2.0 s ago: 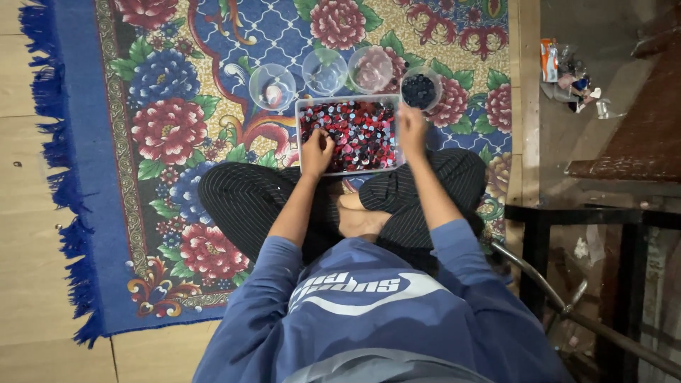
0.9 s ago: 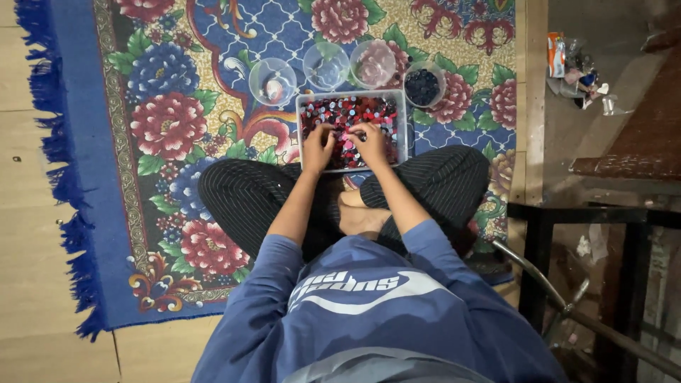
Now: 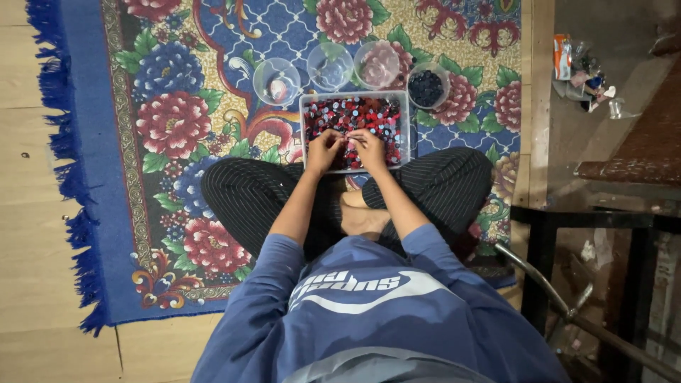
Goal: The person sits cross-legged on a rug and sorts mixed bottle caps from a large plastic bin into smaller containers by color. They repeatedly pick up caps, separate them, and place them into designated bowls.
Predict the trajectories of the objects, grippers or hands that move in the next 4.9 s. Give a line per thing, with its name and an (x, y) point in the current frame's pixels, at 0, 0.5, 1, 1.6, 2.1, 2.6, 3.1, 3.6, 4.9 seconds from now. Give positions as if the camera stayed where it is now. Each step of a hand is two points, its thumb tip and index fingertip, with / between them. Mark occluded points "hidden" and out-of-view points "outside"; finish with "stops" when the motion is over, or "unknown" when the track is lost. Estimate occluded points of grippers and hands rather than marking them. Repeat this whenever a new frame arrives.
left hand: (343, 140)/(344, 135) (348, 143)/(348, 137) (348, 142)/(349, 135) (336, 133)/(337, 128) (338, 136)/(338, 131) (343, 140)/(342, 136) (344, 141)/(344, 136) (344, 139)/(345, 135) (355, 166)/(337, 131)
right hand: (351, 139)/(348, 131) (350, 142)/(351, 127) (349, 142)/(351, 128) (348, 140)/(350, 134) (355, 138)/(352, 129) (354, 136)/(359, 127) (356, 137)/(361, 124) (355, 137)/(361, 124) (360, 155)/(378, 128)

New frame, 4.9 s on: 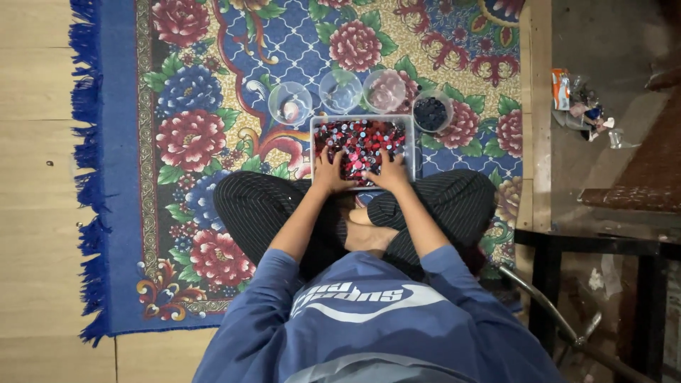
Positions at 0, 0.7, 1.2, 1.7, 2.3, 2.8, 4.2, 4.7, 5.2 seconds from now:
small dark cap: hidden hidden hidden hidden hidden hidden (366, 153) (428, 109) hidden
left hand: (359, 185)/(343, 152) (352, 173)/(342, 149) (336, 153)/(335, 139) (344, 162)/(349, 150) (346, 161)/(347, 151) (344, 158)/(346, 150) (345, 158)/(350, 149) (346, 157)/(349, 147) (351, 157)/(353, 148)
right hand: (364, 175)/(381, 149) (350, 169)/(366, 151) (370, 136)/(373, 133) (368, 157)/(366, 145) (359, 150)/(363, 149) (367, 150)/(363, 148) (365, 151)/(365, 146) (427, 109)/(431, 105) (426, 110)/(441, 103)

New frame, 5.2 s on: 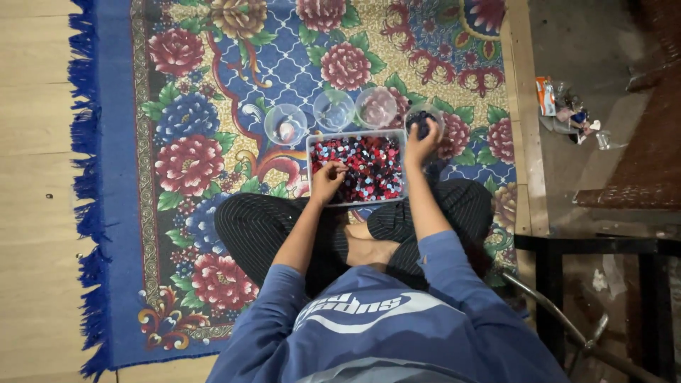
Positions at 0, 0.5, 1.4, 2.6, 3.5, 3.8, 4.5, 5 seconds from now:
small dark cap: hidden hidden hidden (356, 172) (423, 121) hidden hidden hidden
left hand: (345, 173)/(347, 164) (337, 175)/(338, 165) (337, 165)/(341, 160) (349, 183)/(348, 179) (347, 175)/(341, 180) (350, 176)/(349, 173) (353, 180)/(352, 171) (339, 176)/(339, 169)
right hand: (415, 125)/(429, 117) (338, 179)/(335, 174) (358, 171)/(359, 163) (354, 174)/(356, 168) (422, 123)/(426, 118) (366, 160)/(366, 157) (361, 174)/(362, 169) (364, 172)/(364, 166)

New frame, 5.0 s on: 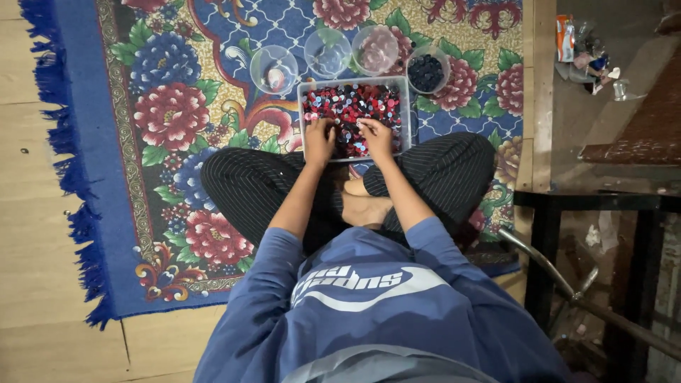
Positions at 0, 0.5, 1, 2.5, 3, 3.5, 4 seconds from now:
small dark cap: (359, 123) (358, 123) (359, 124) (426, 77) hidden hidden hidden
left hand: (332, 128)/(333, 121) (346, 131)/(346, 123) (341, 125)/(341, 121) (341, 130)/(343, 123) (343, 132)/(346, 125) (344, 132)/(345, 125) (342, 126)/(344, 120)
right hand: (360, 125)/(359, 118) (360, 125)/(359, 118) (359, 126)/(359, 119) (419, 82)/(435, 67) (345, 137)/(345, 124) (352, 132)/(352, 123) (411, 85)/(418, 74)

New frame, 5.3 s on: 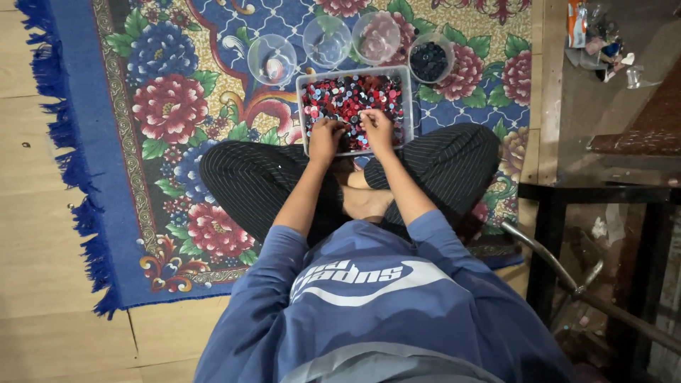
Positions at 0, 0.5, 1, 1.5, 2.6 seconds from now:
right hand: (363, 115)/(363, 111) (363, 115)/(363, 111) (353, 119)/(352, 115) (360, 117)/(362, 107) (349, 126)/(349, 121)

